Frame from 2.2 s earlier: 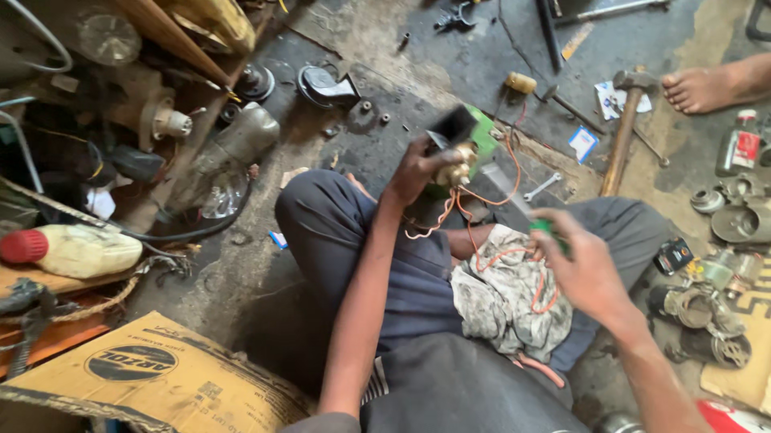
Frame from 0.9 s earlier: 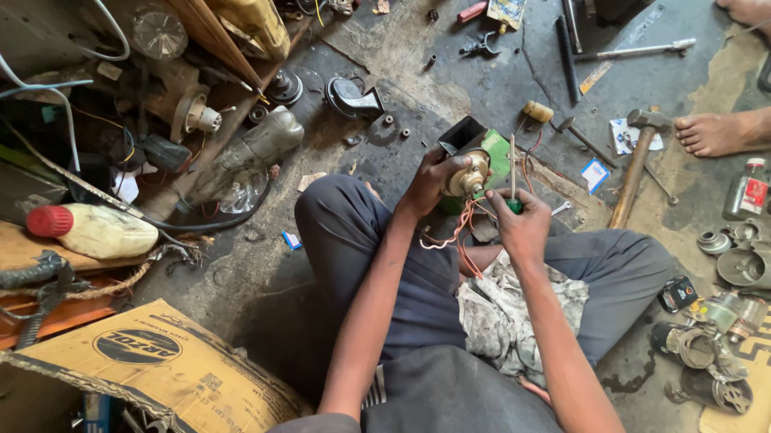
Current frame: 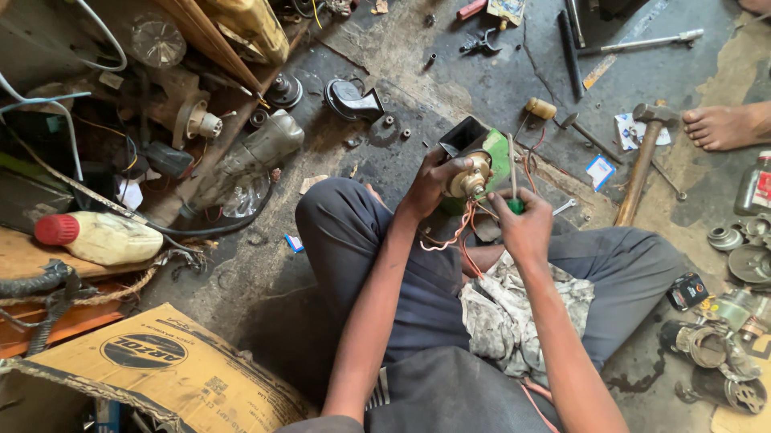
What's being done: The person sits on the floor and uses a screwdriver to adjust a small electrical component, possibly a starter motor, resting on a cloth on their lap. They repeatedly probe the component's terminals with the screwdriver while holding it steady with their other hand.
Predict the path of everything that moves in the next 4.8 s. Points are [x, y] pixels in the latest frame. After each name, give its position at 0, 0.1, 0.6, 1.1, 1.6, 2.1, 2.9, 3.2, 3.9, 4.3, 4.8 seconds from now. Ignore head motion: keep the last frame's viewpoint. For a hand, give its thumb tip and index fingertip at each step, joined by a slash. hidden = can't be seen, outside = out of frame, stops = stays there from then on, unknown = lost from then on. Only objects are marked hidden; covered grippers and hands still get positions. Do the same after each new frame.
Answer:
green-handled screwdriver: [514, 192] [521, 195] [514, 191] [514, 195] [499, 194] [501, 199] [508, 194] [506, 194] [507, 194] [513, 195] [556, 303]
loose orange test wire: [465, 247] [467, 246] [464, 249] [459, 249] [445, 252] [461, 248] [452, 252] [453, 254] [449, 254] [446, 254] [523, 296]
left hand: [468, 170]/[476, 154] [470, 175]/[477, 160] [467, 162]/[480, 153] [469, 163]/[483, 157] [471, 183]/[463, 155] [455, 157]/[471, 150] [468, 182]/[467, 158] [467, 177]/[470, 158] [468, 175]/[472, 151] [466, 172]/[473, 155] [457, 172]/[469, 152]
right hand: [492, 196]/[495, 201] [498, 197]/[501, 201] [490, 191]/[491, 192] [489, 192]/[489, 194] [480, 188]/[478, 192] [479, 197]/[478, 197] [490, 199]/[493, 201] [490, 199]/[494, 199] [489, 199]/[492, 202] [489, 200]/[489, 203] [542, 311]/[544, 295]

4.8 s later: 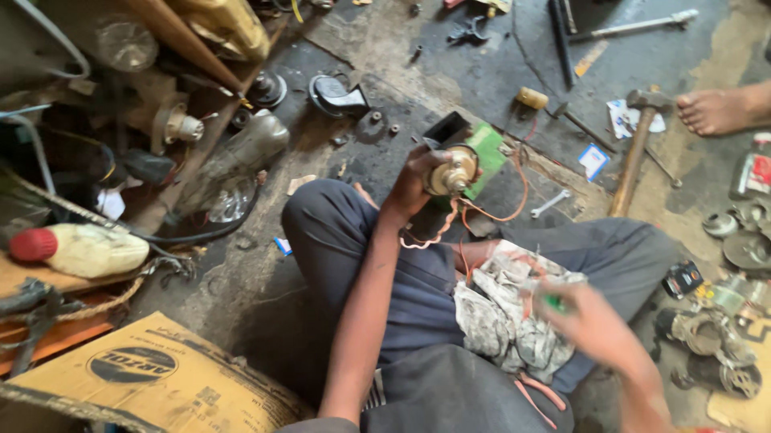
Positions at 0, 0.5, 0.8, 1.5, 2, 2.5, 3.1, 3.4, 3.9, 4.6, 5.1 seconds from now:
round metal horn with black trumpet: [451, 166] [425, 188] [433, 225] [510, 290] [527, 301] [535, 290] [523, 296] [518, 291] [494, 263] stops
green-handled screwdriver: [548, 300] [524, 377] stops
folded piece of sandpaper: [479, 225] [479, 225] [476, 206] [601, 303] [597, 316] [618, 329] [600, 325] [593, 325] [563, 296] [563, 294] [656, 344]
left hand: [446, 168]/[458, 146] [404, 171]/[438, 150] [406, 209]/[445, 185] [484, 276]/[539, 250] [506, 289]/[552, 261] [514, 273]/[563, 255] [500, 282]/[552, 256] [494, 274]/[540, 251] [476, 248]/[522, 229] [472, 250]/[520, 231] [455, 237]/[528, 233]
right hand: [536, 306]/[538, 289] [530, 297]/[518, 287] [467, 204]/[475, 189] [587, 283]/[581, 275] [573, 286]/[580, 281] [592, 294]/[601, 289] [572, 292]/[581, 291] [571, 290]/[579, 288] [547, 274]/[553, 269] [550, 270]/[557, 267] [641, 314]/[636, 301]

